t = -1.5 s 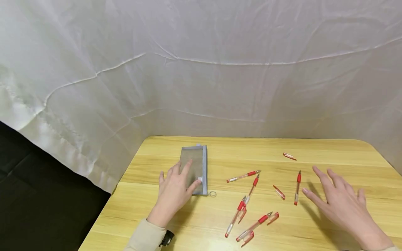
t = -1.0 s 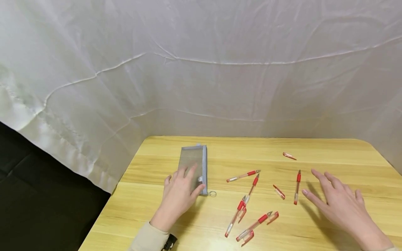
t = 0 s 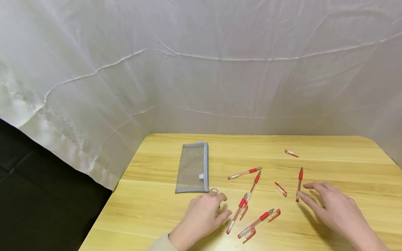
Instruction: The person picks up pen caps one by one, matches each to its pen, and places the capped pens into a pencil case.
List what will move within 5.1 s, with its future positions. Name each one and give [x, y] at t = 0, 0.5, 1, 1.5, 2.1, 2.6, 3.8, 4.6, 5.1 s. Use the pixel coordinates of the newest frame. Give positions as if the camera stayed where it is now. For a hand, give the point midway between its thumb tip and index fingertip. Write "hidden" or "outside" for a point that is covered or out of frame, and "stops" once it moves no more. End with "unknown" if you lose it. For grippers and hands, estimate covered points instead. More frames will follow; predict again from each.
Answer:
red gel pen: [237, 213] [238, 212] [238, 212] [235, 210] [227, 205] [222, 198] [223, 199] [225, 198] [228, 195]
left hand: [230, 207] [236, 218] [236, 217] [233, 215] [223, 210] [221, 203] [223, 203] [224, 200] [228, 197]
right hand: [302, 188] [302, 189] [302, 190] [301, 190] [296, 187] [283, 183] [280, 188] [282, 190] [283, 192]

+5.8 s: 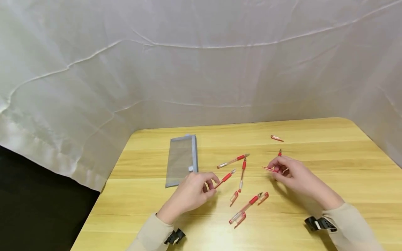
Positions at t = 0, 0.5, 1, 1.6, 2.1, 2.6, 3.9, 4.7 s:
red gel pen: [219, 184] [223, 187] [227, 190] [231, 194] [234, 196] [237, 199] [241, 201] [242, 199]
clear red pen cap: [271, 170] [268, 174] [263, 178] [261, 181] [258, 185] [256, 190] [252, 183] [251, 180]
red gel pen: [280, 153] [274, 160] [278, 160] [273, 162] [274, 158] stops
left hand: [219, 187] [222, 191] [225, 194] [228, 197] [230, 199] [233, 202] [242, 211] [242, 208]
right hand: [271, 172] [268, 176] [264, 180] [262, 182] [259, 186] [257, 190] [256, 180] [254, 177]

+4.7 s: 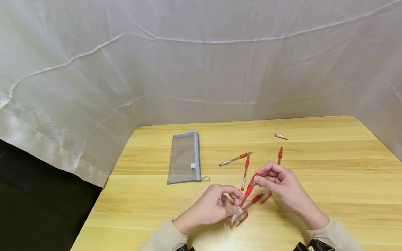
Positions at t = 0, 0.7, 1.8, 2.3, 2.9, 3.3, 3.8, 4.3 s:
red gel pen: [245, 199] [225, 182] [212, 181] stops
clear red pen cap: [254, 180] [231, 164] [214, 167] stops
left hand: [244, 208] [228, 188] [216, 184] [215, 185] [216, 186] [216, 186] [217, 183] [231, 195]
right hand: [258, 176] [261, 173] [268, 172] stops

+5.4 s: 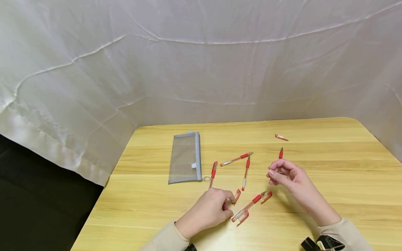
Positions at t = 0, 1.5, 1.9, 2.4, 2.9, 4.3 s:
red gel pen: [249, 206] [249, 206] [249, 206] [246, 205] [240, 206] [241, 209]
left hand: [234, 208] [240, 214] [238, 213] [233, 213] [229, 214] [231, 211]

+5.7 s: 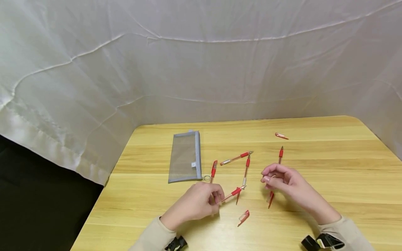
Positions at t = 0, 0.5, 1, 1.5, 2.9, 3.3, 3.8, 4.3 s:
clear red pen cap: [244, 218] [244, 218] [244, 218] [244, 218] [243, 217] [242, 217] [243, 213] [250, 193]
left hand: [220, 205] [218, 200] [216, 197] [216, 197] [218, 199] [218, 199] [218, 199] [221, 200]
right hand: [265, 177] [254, 198] [250, 208] [249, 212] [247, 214] [248, 215] [251, 213] [258, 197]

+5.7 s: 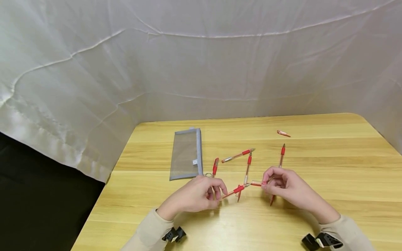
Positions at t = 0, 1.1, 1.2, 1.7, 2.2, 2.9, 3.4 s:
red gel pen: [231, 194] [240, 198] [240, 199] [241, 199] [241, 202] [241, 200] [227, 185]
clear red pen cap: [258, 183] [255, 183] [255, 183] [254, 182] [254, 184] [252, 180] [232, 168]
left hand: [222, 198] [238, 205] [239, 205] [242, 207] [241, 210] [242, 203] [228, 189]
right hand: [264, 186] [260, 180] [259, 180] [258, 180] [258, 185] [255, 177] [263, 174]

